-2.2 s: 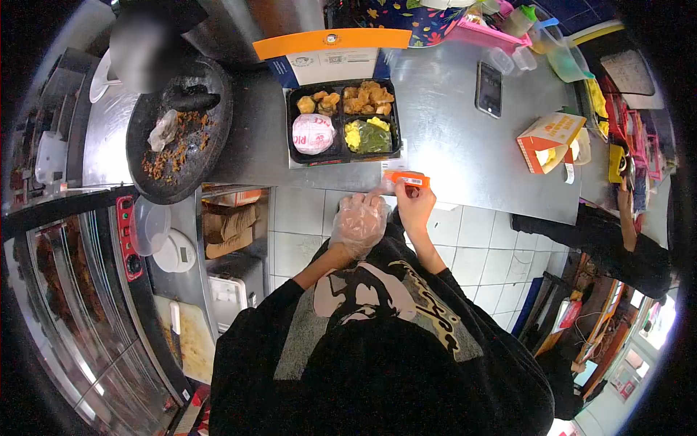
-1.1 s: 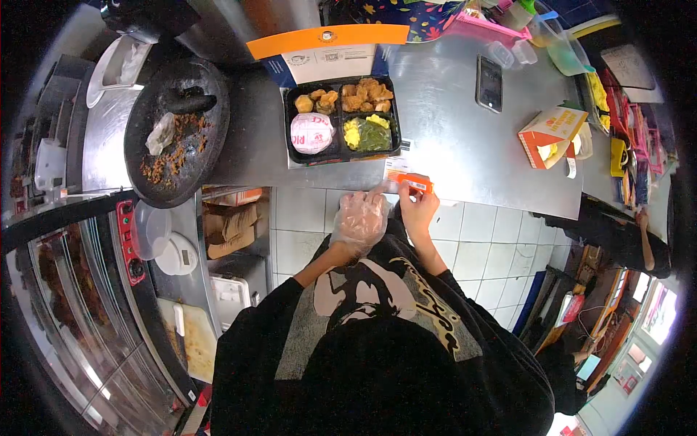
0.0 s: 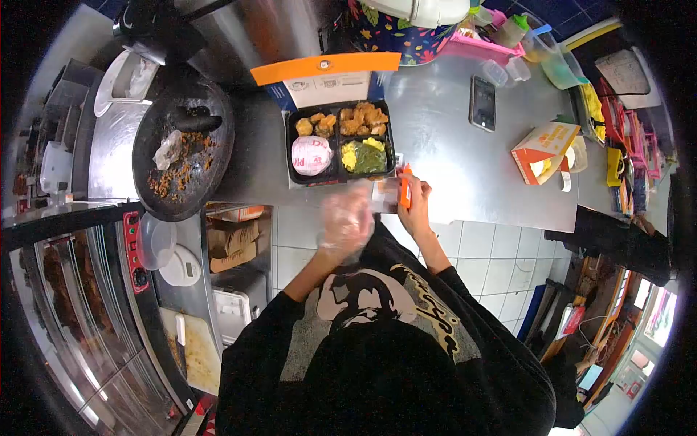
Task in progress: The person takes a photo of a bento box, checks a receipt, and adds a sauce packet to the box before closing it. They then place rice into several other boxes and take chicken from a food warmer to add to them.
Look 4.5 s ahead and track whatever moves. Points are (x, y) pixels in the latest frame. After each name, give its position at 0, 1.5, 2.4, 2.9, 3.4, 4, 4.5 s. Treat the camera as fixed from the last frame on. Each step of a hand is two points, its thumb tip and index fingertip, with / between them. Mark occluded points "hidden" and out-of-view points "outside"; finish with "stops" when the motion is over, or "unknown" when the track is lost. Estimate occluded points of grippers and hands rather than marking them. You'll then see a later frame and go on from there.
orange bento box: (339, 129) (331, 113) (337, 146) (335, 141) (336, 142) (329, 146) (323, 148)
orange marker: (406, 187) (442, 105) stops
left hand: (365, 206)/(363, 196) (259, 60)/(252, 49) (293, 169)/(282, 172) (335, 151)/(343, 155) (334, 157)/(336, 158) (272, 147)/(275, 154) (272, 164)/(266, 154)
right hand: (403, 190)/(402, 173) (400, 60)/(387, 39) (388, 168)/(395, 149) (380, 172)/(391, 155) (381, 172)/(390, 165) (363, 183)/(376, 170) (361, 183)/(380, 169)

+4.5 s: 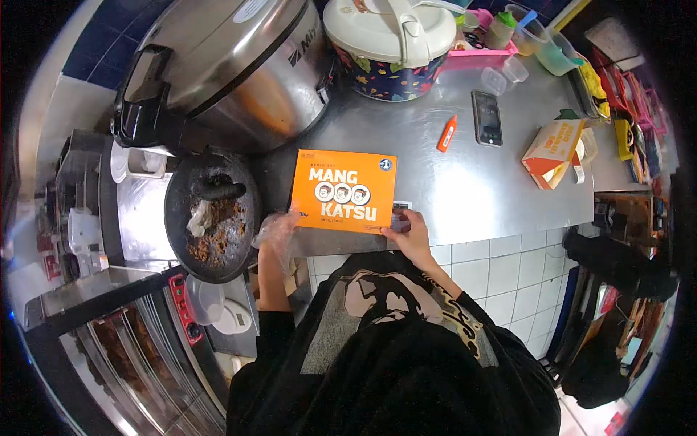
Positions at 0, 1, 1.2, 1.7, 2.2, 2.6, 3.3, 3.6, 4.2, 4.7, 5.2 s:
orange bento box: (343, 192) (376, 188) (393, 192) (479, 259) (610, 225) (616, 163) (634, 149) (637, 141) (644, 134) (650, 142) (639, 144)
short order receipt: (401, 214) (496, 268) (511, 240) (598, 290) (661, 258) (661, 218) (655, 170) (646, 175) hidden hidden hidden
left hand: (299, 217)/(291, 207) (352, 195)/(341, 192) (375, 203)/(362, 194) (470, 274)/(457, 270) (600, 243)/(604, 228) (617, 167)/(607, 164) (634, 153)/(632, 153) (635, 148)/(635, 149) (644, 138)/(639, 135) (645, 142)/(645, 147) (639, 151)/(631, 143)
right hand: (383, 228)/(399, 210) (466, 240)/(476, 231) (458, 196)/(460, 186) (509, 253)/(510, 246) (630, 244)/(632, 236) (638, 156)/(634, 156) (625, 158)/(624, 160) (619, 162)/(618, 164) (654, 161)/(654, 161) (651, 158)/(651, 151) (646, 175)/(647, 167)

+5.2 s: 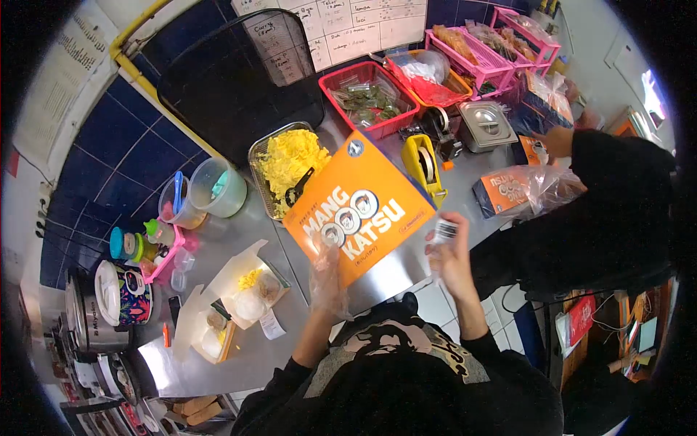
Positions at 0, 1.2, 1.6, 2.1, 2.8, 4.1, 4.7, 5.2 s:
orange bento box: (357, 209) (361, 243) (359, 243) (362, 245) (355, 247) (361, 247) (480, 205) (473, 191)
short order receipt: (443, 232) (362, 239) (363, 239) (367, 244) (359, 245) (367, 247) (487, 203) (488, 195)
left hand: (329, 244)/(330, 230) (370, 251)/(349, 232) (370, 248)/(345, 228) (368, 254)/(349, 235) (362, 263)/(332, 243) (347, 253)/(329, 242) (471, 240)/(452, 208) (419, 225)/(421, 217)
right hand: (425, 243)/(434, 215) (446, 177)/(459, 170) (440, 197)/(438, 194) (373, 229)/(374, 207) (446, 180)/(439, 184) (373, 238)/(383, 206) (490, 187)/(488, 167) (383, 108)/(382, 103)

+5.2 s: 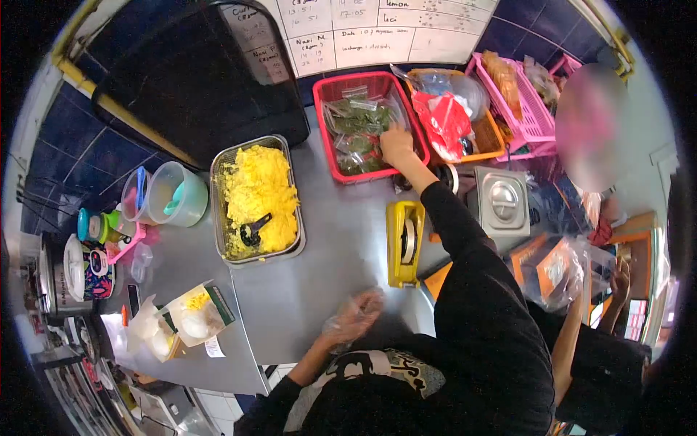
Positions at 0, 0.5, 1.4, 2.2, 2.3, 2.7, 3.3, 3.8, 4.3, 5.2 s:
green sauce packet: hidden (351, 197) (340, 255) (257, 335) (240, 354) (197, 405) (195, 368) (178, 380) (190, 338) (187, 308)
green sauce packet: hidden hidden hidden (275, 339) (254, 359) (193, 406) (185, 373) (167, 354) (150, 334) (150, 334)
brown sauce packet: hidden hidden hidden (271, 170) (216, 265) (171, 298) (181, 311) (181, 311) (181, 311) hidden
left hand: (374, 312)/(381, 299) (377, 202)/(361, 162) (369, 234)/(365, 232) (256, 344)/(254, 333) (233, 363)/(230, 353) (183, 407)/(183, 401) (188, 376)/(181, 370) (159, 386)/(160, 382) (183, 365)/(187, 358) (151, 337)/(156, 334)
right hand: (384, 143)/(387, 135) (388, 180)/(387, 167) (553, 115)/(555, 117) (232, 206)/(239, 194) (175, 301)/(172, 298) (137, 328)/(134, 326) (172, 383)/(171, 376) (160, 329)/(157, 327) (177, 346)/(177, 346) (213, 314)/(224, 310)

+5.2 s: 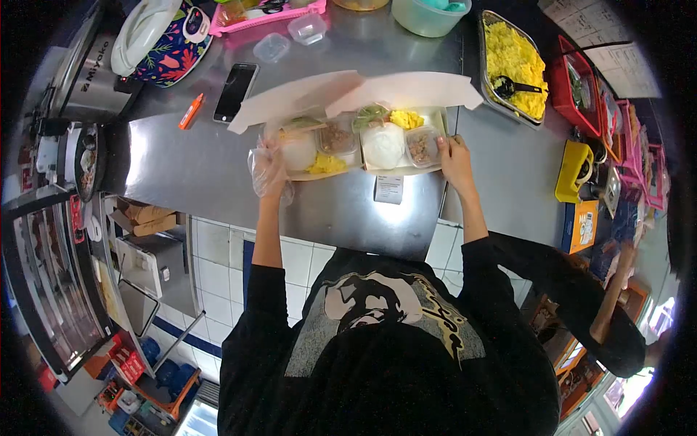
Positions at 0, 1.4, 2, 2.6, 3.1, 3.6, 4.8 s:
takeout box with rice: (311, 142) (489, 145) (489, 145) (489, 145) hidden hidden hidden
takeout box with rice and receipt: (403, 136) (546, 173) (546, 173) (546, 173) hidden hidden hidden
black smartphone: (235, 93) (232, 95) (302, 264) (516, 366) (555, 375) (564, 371) (564, 371)
long printed receipt: hidden hidden hidden hidden (610, 305) (610, 305) (599, 359)
left hand: (274, 137)/(269, 139) (255, 240)/(245, 224) (291, 283)/(286, 280) (448, 287)/(450, 281) (536, 314)/(535, 311) (598, 331)/(604, 324) (583, 358)/(589, 351)
right hand: (441, 134)/(441, 138) (224, 100)/(255, 70) (322, 295)/(309, 256) (519, 376)/(520, 370) (556, 376)/(556, 381) (612, 307)/(610, 311) (609, 360)/(615, 358)

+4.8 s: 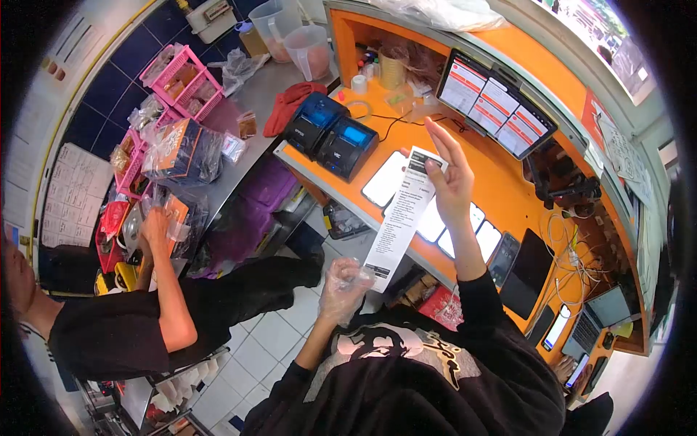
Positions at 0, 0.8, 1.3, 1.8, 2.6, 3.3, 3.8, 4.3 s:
long printed receipt: (401, 220) (438, 239) (501, 272) (509, 281) (429, 249) (433, 235) (438, 244) (431, 235)
left hand: (372, 281)/(353, 263) (387, 310)/(372, 289) (418, 326)/(411, 306) (422, 323)/(413, 309) (383, 263)/(374, 255) (403, 250)/(412, 247) (405, 250)/(410, 248) (402, 246)/(404, 241)
right hand: (428, 164)/(432, 124) (482, 156)/(495, 114) (568, 210)/(595, 169) (579, 213)/(609, 178) (452, 221)/(472, 195) (453, 212)/(466, 187) (465, 222)/(483, 210) (462, 203)/(470, 185)

